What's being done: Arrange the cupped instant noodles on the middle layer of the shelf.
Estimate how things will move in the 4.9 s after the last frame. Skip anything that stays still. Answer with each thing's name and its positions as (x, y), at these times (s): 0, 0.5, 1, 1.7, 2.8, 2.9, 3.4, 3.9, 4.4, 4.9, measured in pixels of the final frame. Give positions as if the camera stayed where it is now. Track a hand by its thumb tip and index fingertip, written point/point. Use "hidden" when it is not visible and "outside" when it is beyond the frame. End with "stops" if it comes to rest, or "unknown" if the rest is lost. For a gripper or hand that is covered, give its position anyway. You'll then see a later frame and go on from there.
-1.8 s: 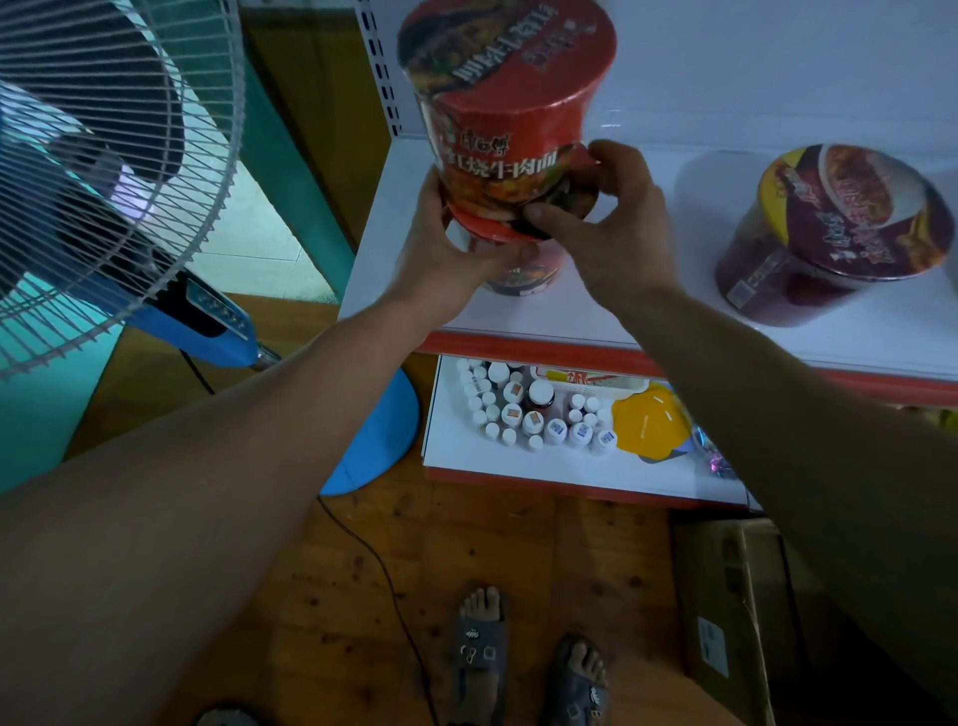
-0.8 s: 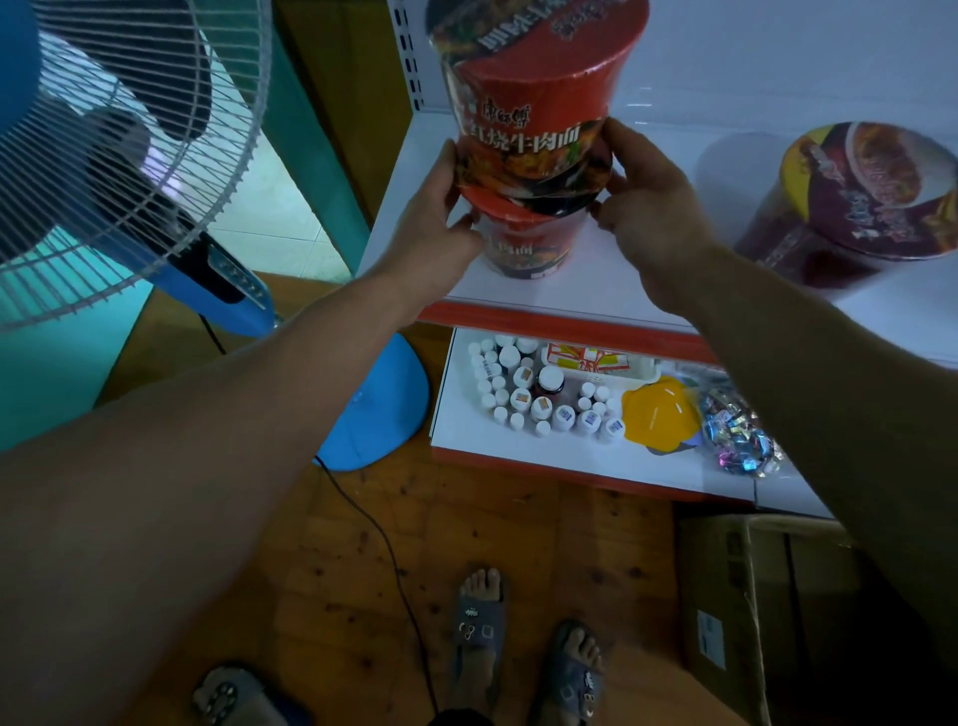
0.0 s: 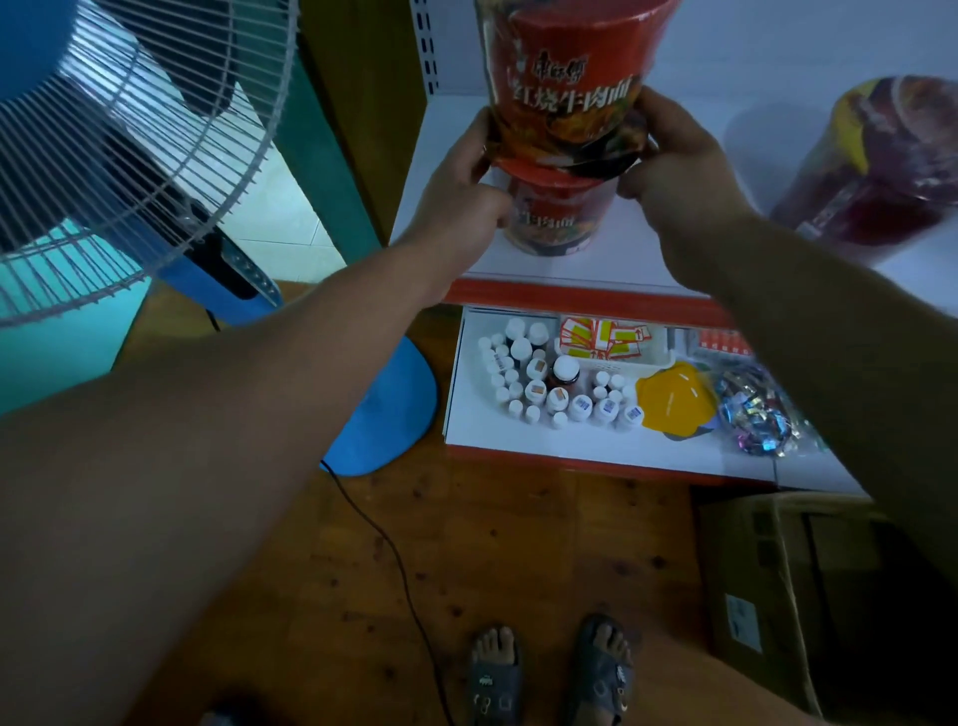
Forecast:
red instant noodle cup: (570, 72) (571, 70) (547, 60) stops
purple instant noodle cup: (876, 168) (876, 168) (876, 168) (876, 168) (789, 148) (798, 154) (782, 152) (764, 164) (755, 170) (735, 173)
left hand: (499, 220)/(509, 115) (508, 216)/(535, 131) (585, 256)/(597, 263) outside (842, 203)/(868, 141) (833, 176)/(846, 110) (780, 161)/(744, 146) (748, 132)/(744, 143) (730, 139)/(736, 140) outside
right hand: (629, 209)/(602, 102) (632, 221)/(618, 119) (718, 180)/(713, 172) outside outside outside (946, 111)/(894, 141) (898, 131)/(877, 156) (872, 157)/(862, 176) outside

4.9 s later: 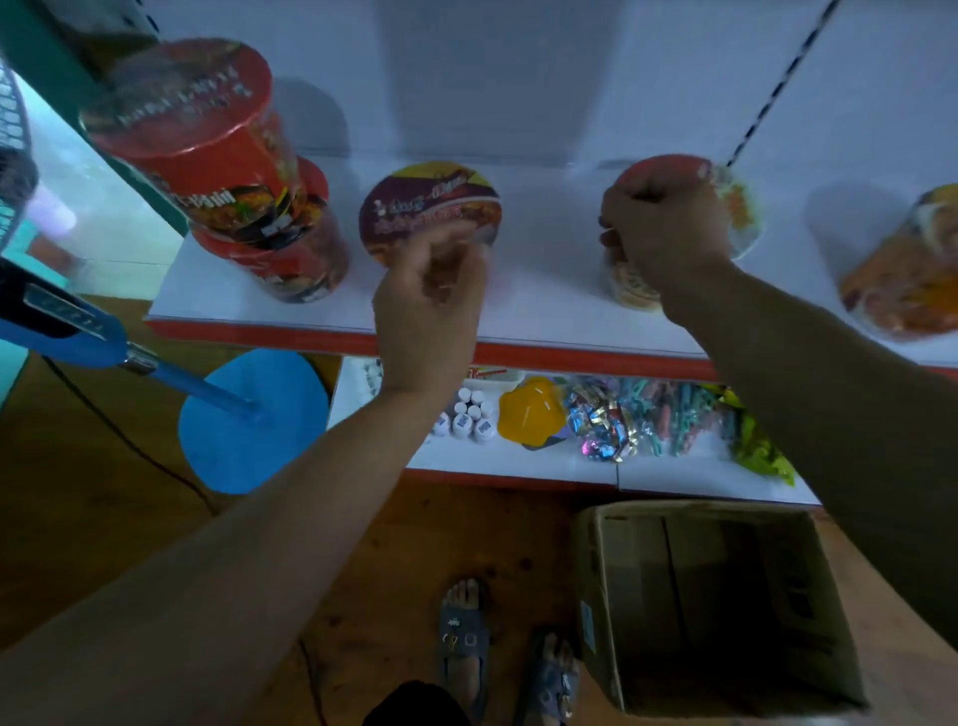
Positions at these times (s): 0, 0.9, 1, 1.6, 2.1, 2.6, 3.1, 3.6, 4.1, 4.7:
red noodle cup with yellow label: (681, 222) (627, 237) (617, 239) (596, 244) stops
orange instant noodle cup: (906, 269) (906, 269) (906, 269) (906, 269) (906, 269) outside (909, 253) (775, 243) (784, 252) (805, 264)
left hand: (477, 248)/(478, 233) (602, 239)/(608, 243) (588, 247)/(599, 251) (557, 286)/(567, 299) (797, 377)/(803, 400) outside (904, 249)/(915, 245) (754, 252)/(745, 237) (757, 263)/(762, 244) (768, 269)/(781, 269)
right hand: (614, 206)/(601, 219) (691, 219)/(693, 233) (678, 220)/(681, 233) (698, 235)/(696, 247) (900, 294)/(899, 322) outside outside (859, 248)/(853, 240) (858, 258)/(852, 249) (867, 268)/(859, 261)

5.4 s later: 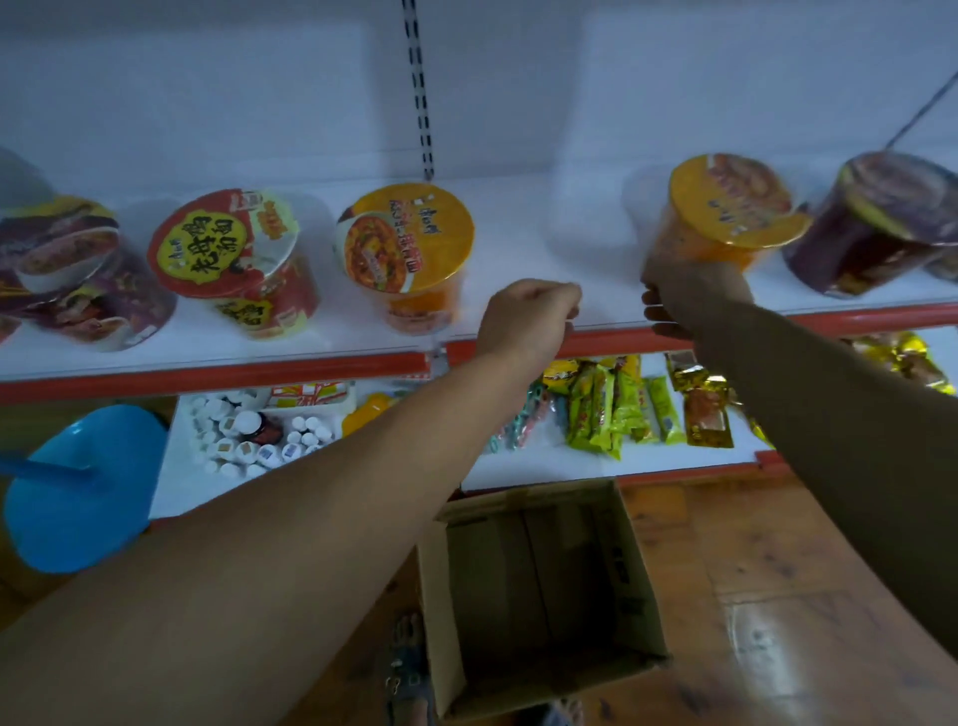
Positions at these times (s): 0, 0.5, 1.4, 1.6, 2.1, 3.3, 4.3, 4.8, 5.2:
orange instant noodle cup: (726, 217) (717, 222) (590, 98) (507, 107) (386, 152) (381, 186) stops
purple instant noodle cup: (876, 222) (876, 222) (876, 222) (876, 222) (876, 222) (876, 222) (876, 222) (870, 221) (838, 224)
left hand: (577, 291)/(580, 304) (725, 201)/(707, 208) (538, 103)/(536, 45) (438, 105)/(437, 73) (295, 150)/(305, 120) (274, 174)/(287, 175) outside (900, 208)/(913, 219) (864, 214)/(835, 207)
right hand: (638, 270)/(643, 275) (809, 231)/(785, 227) (679, 102)/(687, 79) (598, 102)/(606, 74) (449, 135)/(463, 112) (476, 170)/(483, 162) outside outside (951, 200)/(926, 218)

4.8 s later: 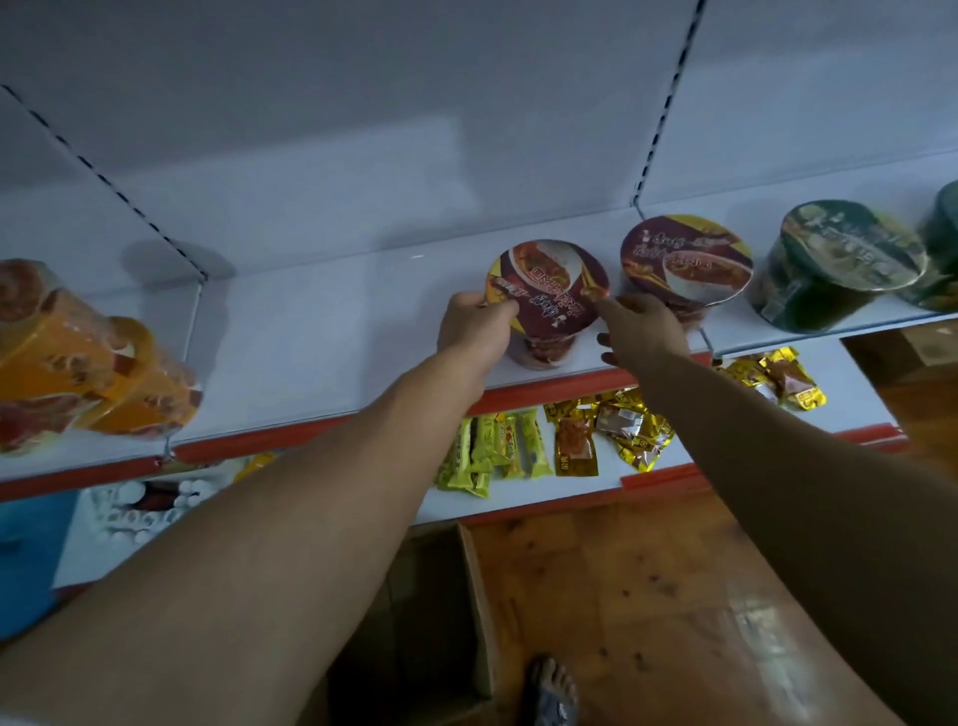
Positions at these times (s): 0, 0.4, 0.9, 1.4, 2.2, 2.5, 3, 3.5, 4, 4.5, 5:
purple instant noodle cup: (546, 299) (523, 303) (316, 321) (264, 352) (275, 367) stops
purple instant noodle cup: (684, 266) (684, 266) (684, 266) (684, 266) (684, 266) (684, 266) (662, 272) (653, 272) (498, 239) (286, 266) (221, 295)
left hand: (511, 305)/(506, 321) (492, 309)/(488, 298) (261, 326)/(276, 315) (206, 364)/(226, 348) (275, 449)/(285, 456) (501, 428)/(502, 436) (687, 306)/(676, 316) (650, 274)/(656, 274) (443, 241)/(453, 239) (164, 294)/(192, 279) (115, 331)/(136, 305)
right hand: (589, 285)/(604, 297) (566, 291)/(567, 302) (348, 310)/(358, 312) (293, 352)/(299, 352) (375, 362)/(388, 379) (586, 328)/(601, 339) (765, 279)/(763, 311) (738, 266)/(725, 281) (567, 221)/(557, 239) (310, 265)/(301, 287) (240, 302)/(229, 321)

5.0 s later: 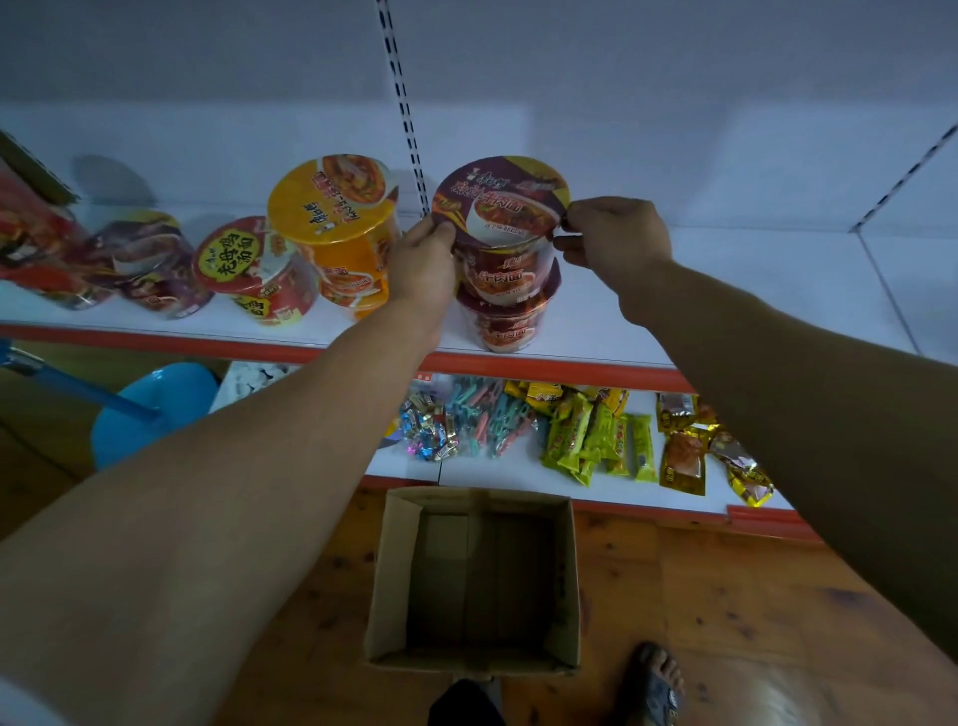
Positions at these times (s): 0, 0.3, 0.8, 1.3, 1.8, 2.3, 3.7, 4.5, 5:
green and cream noodle cup: outside outside outside outside outside outside (750, 283) (643, 280) (631, 292)
left hand: (450, 230)/(466, 213) (452, 223)/(466, 213) (456, 199)/(444, 188) (900, 293)/(878, 289) outside outside (744, 238)/(723, 266) (620, 282)/(627, 273) (631, 264)/(594, 266)
right hand: (577, 226)/(562, 241) (581, 223)/(564, 227) (649, 210)/(638, 223) outside outside outside (821, 252)/(798, 267) (697, 281)/(699, 266) (718, 274)/(713, 281)

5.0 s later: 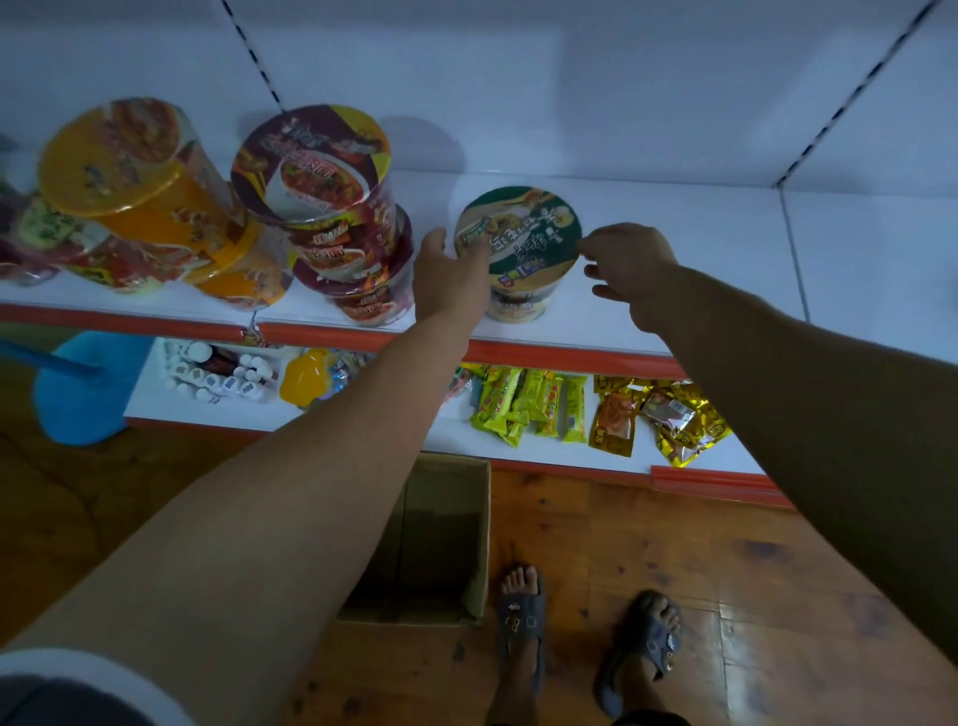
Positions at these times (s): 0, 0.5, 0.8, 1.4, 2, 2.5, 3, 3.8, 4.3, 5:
green instant noodle cup: outside outside outside outside outside (875, 180) (664, 191) (570, 193) (587, 189) (545, 173)
left hand: (477, 237)/(450, 237) (760, 259)/(747, 277) outside outside outside (906, 144)/(859, 132) (657, 132)/(661, 137) (544, 113)/(534, 145) (568, 55)/(557, 144) (476, 78)/(497, 135)
right hand: (577, 248)/(575, 255) (875, 239)/(877, 229) outside outside outside outside (828, 63)/(786, 120) (684, 83)/(659, 135) (657, 100)/(641, 133) (615, 73)/(599, 129)

